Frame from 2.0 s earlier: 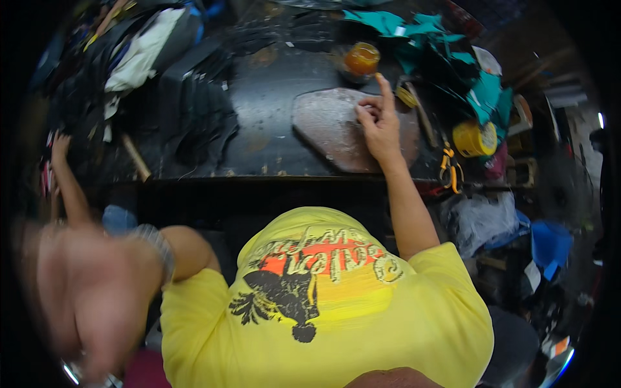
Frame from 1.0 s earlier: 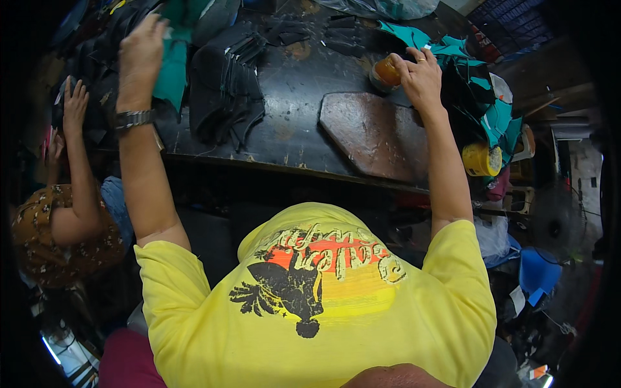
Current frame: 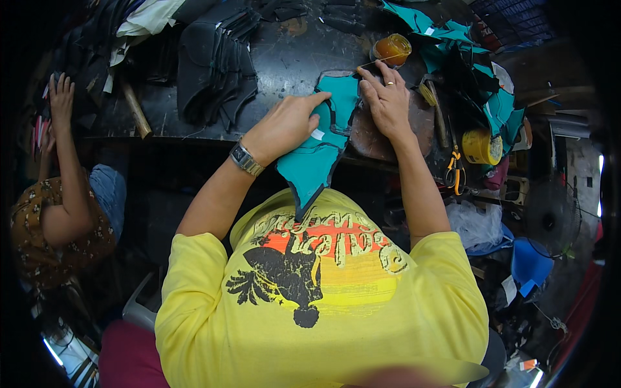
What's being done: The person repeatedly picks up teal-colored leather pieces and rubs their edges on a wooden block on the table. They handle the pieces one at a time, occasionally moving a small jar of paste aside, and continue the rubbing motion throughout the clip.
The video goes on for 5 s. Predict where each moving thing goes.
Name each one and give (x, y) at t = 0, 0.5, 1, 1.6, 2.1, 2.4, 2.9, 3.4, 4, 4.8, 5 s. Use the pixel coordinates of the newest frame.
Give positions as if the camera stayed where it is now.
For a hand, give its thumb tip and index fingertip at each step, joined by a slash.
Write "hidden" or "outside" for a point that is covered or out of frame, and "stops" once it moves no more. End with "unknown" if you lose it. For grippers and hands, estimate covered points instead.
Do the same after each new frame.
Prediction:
teal leather piece with black edging: (321, 136) (321, 137) (322, 110) (337, 62) (336, 59) (336, 60) (336, 60) (337, 59) (357, 65) (442, 8) (429, 20)
left hand: (318, 117)/(330, 92) (317, 117)/(329, 92) (313, 107)/(322, 94) (335, 92)/(333, 56) (333, 86)/(334, 51) (332, 87)/(332, 53) (332, 87)/(331, 55) (333, 86)/(331, 54) (347, 105)/(359, 67) (327, 107)/(326, 91) (327, 106)/(326, 91)
right hand: (362, 85)/(361, 70) (359, 108)/(358, 89) (397, 85)/(396, 69) (419, 61)/(414, 42) (369, 113)/(366, 100) (367, 125)/(362, 105) (372, 146)/(370, 127) (353, 126)/(360, 97) (400, 120)/(425, 88) (448, 12)/(465, 9) (435, 17)/(450, 14)

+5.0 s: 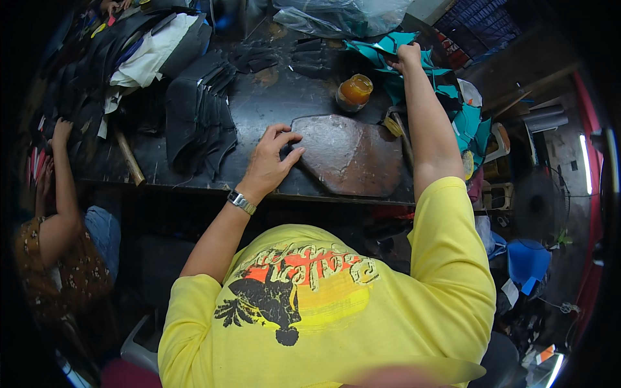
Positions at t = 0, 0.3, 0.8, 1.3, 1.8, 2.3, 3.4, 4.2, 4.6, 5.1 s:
teal leather piece with black edging: hidden hidden hidden hidden (196, 70) (290, 168) (299, 186) (303, 139) (308, 111) (307, 109)
left hand: (301, 151)/(298, 137) (300, 150)/(298, 137) (226, 74)/(220, 58) (203, 80)/(185, 65) (195, 71)/(181, 56) (279, 150)/(283, 94) (288, 174)/(307, 143) (294, 149)/(299, 131) (309, 133)/(302, 102) (308, 126)/(300, 96)
right hand: (396, 48)/(410, 41) (402, 47)/(411, 29) (378, 92)/(363, 78) (377, 106)/(372, 85) (350, 142)/(344, 118) (361, 137)/(376, 109) (334, 141)/(334, 120) (367, 104)/(368, 91) (376, 100)/(374, 83) (334, 163)/(329, 146)

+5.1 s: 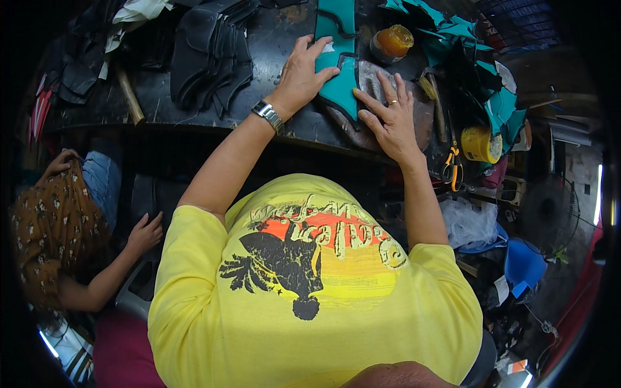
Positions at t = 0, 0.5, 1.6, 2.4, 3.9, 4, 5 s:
teal leather piece with black edging: (337, 50) (336, 51) (499, 54) (486, 63) hidden hidden hidden
teal and red leather piece: hidden hidden hidden hidden (182, 11) (199, 20) (308, 129)
left hand: (335, 70)/(330, 37) (334, 70)/(329, 39) (333, 98)/(341, 76) (325, 99)/(332, 86) outside (174, 3)/outside (300, 115)/(327, 93)
right hand: (359, 114)/(356, 95) (362, 146)/(357, 127) (508, 66)/(530, 60) (448, 56)/(455, 31) (394, 110)/(409, 83) (398, 109)/(418, 82) (360, 94)/(361, 75)

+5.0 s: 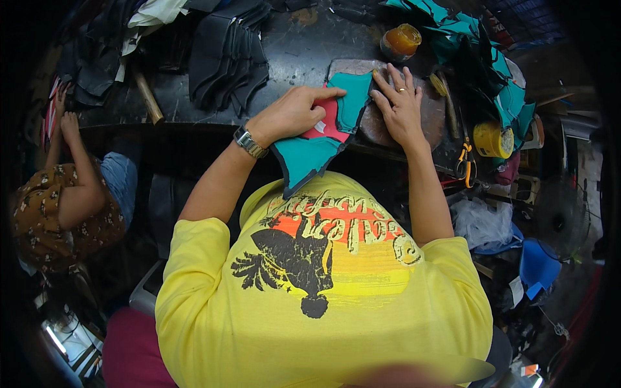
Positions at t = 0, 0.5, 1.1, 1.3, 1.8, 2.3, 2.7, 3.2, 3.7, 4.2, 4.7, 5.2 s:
teal and red leather piece: (324, 128) (323, 129) (323, 131) (330, 140) (343, 72) (340, 34) (328, 37) (335, 35) (337, 33) (336, 34) (335, 36) (401, 89)
left hand: (316, 114)/(341, 93) (318, 110)/(345, 90) (318, 149)/(334, 109) (311, 158)/(324, 130) (321, 92)/(330, 85) (342, 72)/(343, 53) (329, 66)/(325, 56) (334, 68)/(332, 54) (334, 68)/(332, 55) (335, 68)/(334, 55) (331, 66)/(333, 52) (380, 126)/(390, 113)
right hand: (373, 93)/(373, 75) (376, 92)/(375, 74) (371, 116)/(366, 96) (367, 122)/(367, 105) (416, 54)/(418, 35) (416, 69)/(419, 51) (374, 91)/(371, 75) (365, 95)/(360, 75) (376, 113)/(374, 92) (365, 114)/(364, 85) (367, 128)/(367, 103) (418, 92)/(449, 64)

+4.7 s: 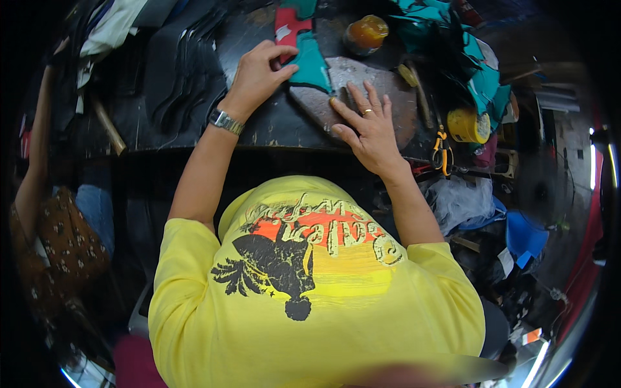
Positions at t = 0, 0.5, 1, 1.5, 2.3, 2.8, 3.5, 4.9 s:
teal and red leather piece: (294, 34) (366, 84) (498, 80) (481, 88) stops
teal leather piece with black edging: hidden hidden hidden hidden hidden hidden (175, 29) (293, 133)
left hand: (292, 67)/(293, 51) (348, 128)/(359, 113) (297, 117)/(302, 102) (311, 82)/(317, 54) (363, 53)/(353, 23) (349, 64)/(348, 16) (170, 38)/(151, 23) (291, 112)/(309, 85)
right hand: (335, 128)/(333, 102) (388, 85)/(419, 54) (511, 80)/(518, 56) (447, 50)/(456, 32) (362, 56)/(386, 37) (404, 54)/(395, 33) (402, 55)/(397, 32) (355, 85)/(354, 65)

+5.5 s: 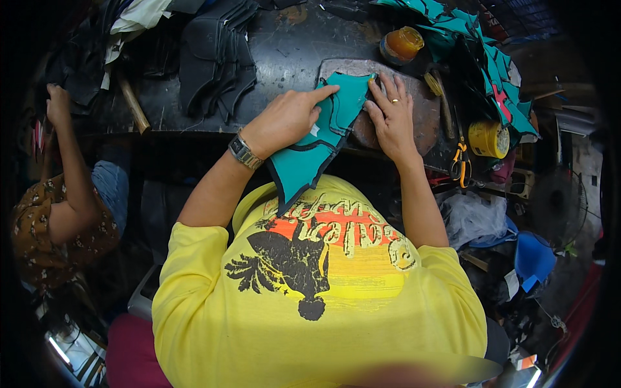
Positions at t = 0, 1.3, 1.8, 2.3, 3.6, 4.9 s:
teal leather piece with black edging: (318, 132) (349, 51) (346, 49) (345, 49) (504, 70) (504, 80)
left hand: (320, 109)/(340, 83) (343, 74)/(347, 35) (341, 70)/(344, 34) (342, 69)/(344, 35) (337, 108)/(349, 88) (221, 24)/(221, 6)
right hand: (366, 104)/(369, 83) (421, 52)/(419, 35) (367, 113)/(366, 96) (366, 132)/(362, 111) (516, 78)/(531, 72) (423, 52)/(410, 35)

